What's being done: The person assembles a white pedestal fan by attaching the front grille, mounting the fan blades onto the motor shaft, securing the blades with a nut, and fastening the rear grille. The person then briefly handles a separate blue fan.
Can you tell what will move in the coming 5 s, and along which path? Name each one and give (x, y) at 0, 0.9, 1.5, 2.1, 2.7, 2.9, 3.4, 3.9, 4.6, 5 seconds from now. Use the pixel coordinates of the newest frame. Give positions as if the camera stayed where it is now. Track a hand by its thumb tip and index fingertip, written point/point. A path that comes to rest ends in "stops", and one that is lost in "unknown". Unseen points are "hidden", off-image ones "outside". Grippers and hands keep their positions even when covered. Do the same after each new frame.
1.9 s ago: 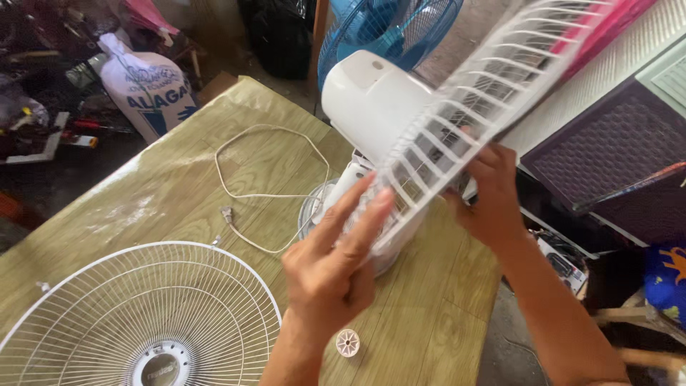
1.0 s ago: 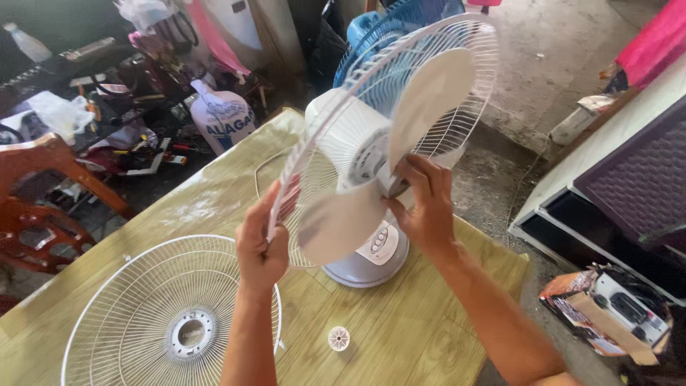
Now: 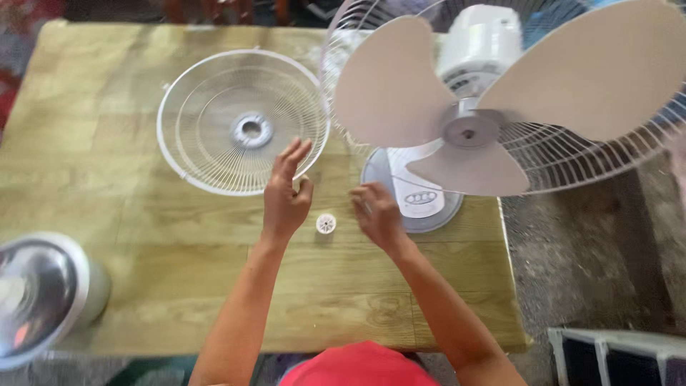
three-blade fan propeller: (469, 129) (469, 129) (469, 129) (472, 137) (476, 142) stops
white plastic blade nut: (326, 223) (371, 202) (534, 181) (477, 156) (480, 152) (486, 150) (482, 149) (473, 151) (477, 149) (485, 148)
left hand: (302, 179)/(305, 140) (356, 199)/(374, 170) (475, 137)/(521, 105) (459, 137)/(487, 112) (458, 144)/(481, 118) (464, 141)/(481, 119) (462, 142)/(478, 121) (465, 151)/(477, 121) (464, 146)/(473, 124) (468, 143)/(477, 123)
right hand: (354, 202)/(355, 191) (368, 208)/(368, 191) (513, 185)/(568, 171) (465, 167)/(498, 151) (458, 157)/(503, 150) (465, 156)/(508, 147) (467, 156)/(486, 138) (488, 157)/(478, 169) (489, 148)/(482, 172) (472, 160)/(498, 148)

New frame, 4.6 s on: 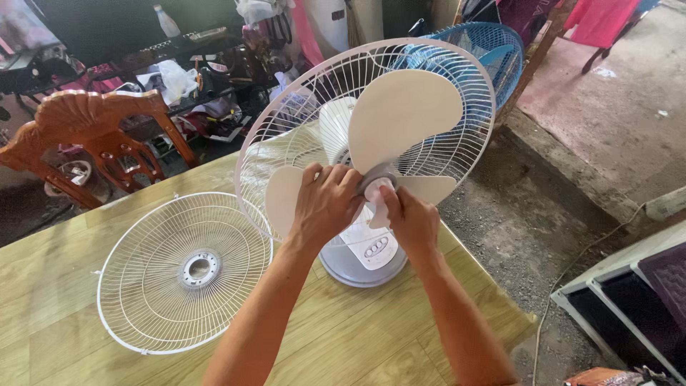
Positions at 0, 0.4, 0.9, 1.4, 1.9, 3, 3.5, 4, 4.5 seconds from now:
right hand: (384, 188)/(392, 207) (374, 205)/(385, 188) (388, 182)/(380, 207) (374, 204)/(374, 187) (374, 202)/(392, 192) (394, 197)/(407, 193) (369, 205)/(385, 185) (373, 201)/(376, 182) (369, 199)/(380, 178)

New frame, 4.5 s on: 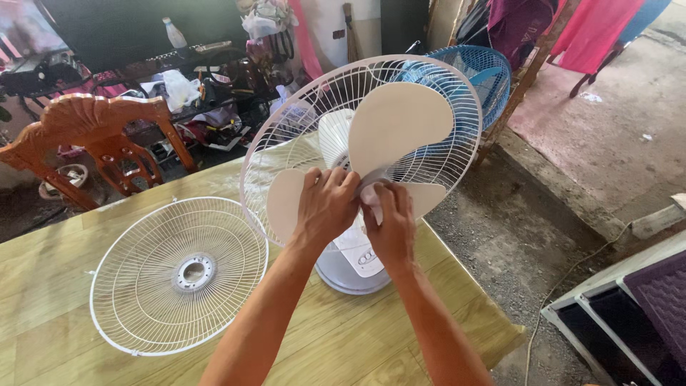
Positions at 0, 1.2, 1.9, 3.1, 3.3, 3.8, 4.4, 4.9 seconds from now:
white plastic blade nut: (371, 195) (375, 195) (375, 193) (371, 196) (371, 193) (374, 201) (374, 202) (381, 206)
left hand: (357, 198)/(354, 184) (357, 197)/(353, 184) (361, 203)/(354, 185) (355, 205)/(355, 186) (368, 198)/(361, 159) (370, 181)/(374, 176) (380, 179)/(378, 177) (390, 180)/(384, 177)
right hand: (364, 205)/(375, 185) (369, 193)/(393, 189) (365, 207)/(376, 190) (359, 204)/(375, 186) (393, 194)/(397, 191) (377, 192)/(360, 210) (368, 193)/(362, 218) (359, 217)/(377, 199)

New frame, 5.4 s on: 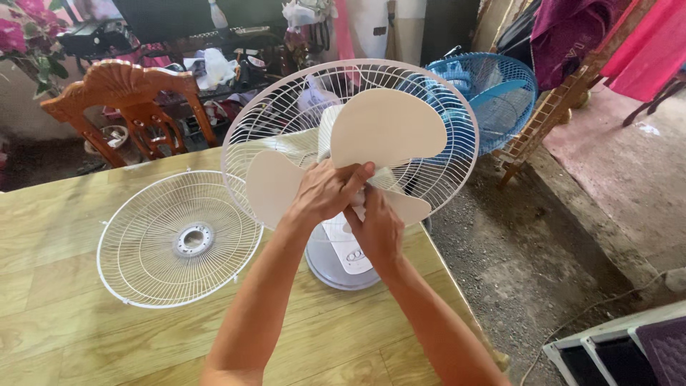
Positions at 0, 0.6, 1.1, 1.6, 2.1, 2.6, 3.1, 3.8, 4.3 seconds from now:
left hand: (371, 165)/(363, 178) (365, 161)/(366, 169) (366, 161)/(365, 168) (367, 160)/(368, 166) (362, 158)/(366, 165) (357, 162)/(366, 169) (326, 201)/(346, 162) (331, 198)/(337, 162) (333, 197)/(338, 159)
right hand: (345, 207)/(363, 188) (343, 208)/(367, 186) (350, 207)/(376, 189) (353, 221)/(342, 200) (350, 206)/(345, 194) (356, 207)/(346, 193) (334, 196)/(364, 188) (336, 200)/(352, 186) (338, 189)/(358, 188)

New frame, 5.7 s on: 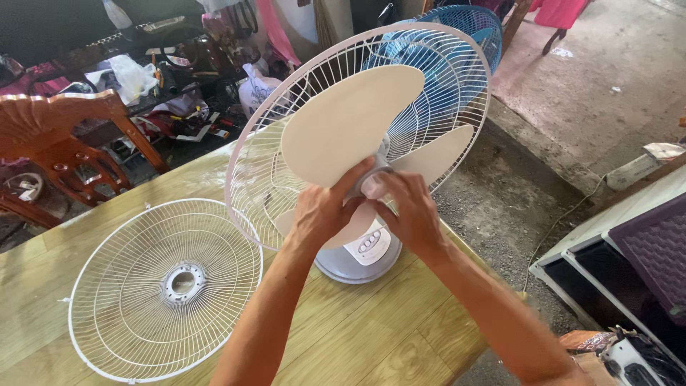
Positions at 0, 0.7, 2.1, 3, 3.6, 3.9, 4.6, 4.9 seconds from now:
white front wire grille: (176, 286) (176, 286) (181, 278) (173, 306) (301, 245) (353, 214) (365, 197) (367, 189)
left hand: (365, 202)/(368, 159) (361, 201)/(369, 160) (190, 367)/(183, 343) (62, 357)/(2, 359) (85, 282)/(121, 280) (161, 225)/(188, 244) (205, 208)/(227, 227) (210, 202)/(233, 218)
right hand: (372, 204)/(380, 174) (362, 195)/(380, 178) (236, 345)/(222, 333) (244, 242)/(238, 249) (437, 163)/(425, 170) (525, 147)/(511, 136) (517, 104)/(510, 97) (517, 94)/(511, 92)

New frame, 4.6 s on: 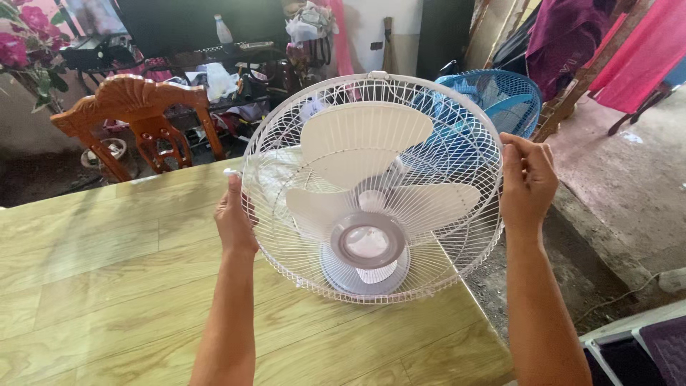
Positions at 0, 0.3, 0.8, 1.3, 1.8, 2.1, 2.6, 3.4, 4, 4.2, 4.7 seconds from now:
white fan body with rear grille: (370, 182) (370, 182) (370, 182) (382, 187) (363, 175) (345, 170) (337, 170) (348, 166) (345, 165) (351, 170) (361, 178)
white front wire grille: (370, 209) (374, 201) (375, 188) (396, 184) (344, 163) (292, 158) (266, 146) (281, 147) (272, 143) (288, 148) (326, 166)
left hand: (232, 176)/(244, 197) (237, 174)/(251, 192) (247, 185)/(256, 193) (268, 216)/(270, 215) (281, 215)/(275, 208) (265, 207)/(261, 202) (253, 198)/(251, 198) (261, 215)/(264, 215) (248, 206)/(247, 205) (253, 206)/(254, 210) (266, 213)/(262, 205)
right hand: (508, 147)/(502, 140) (511, 139)/(506, 136) (498, 146)/(496, 149) (511, 114)/(504, 116) (293, 146)/(307, 127) (279, 154)/(280, 138) (276, 155)/(272, 147) (262, 189)/(265, 178) (257, 181)/(258, 173) (261, 180)/(259, 175) (260, 173)/(258, 170)

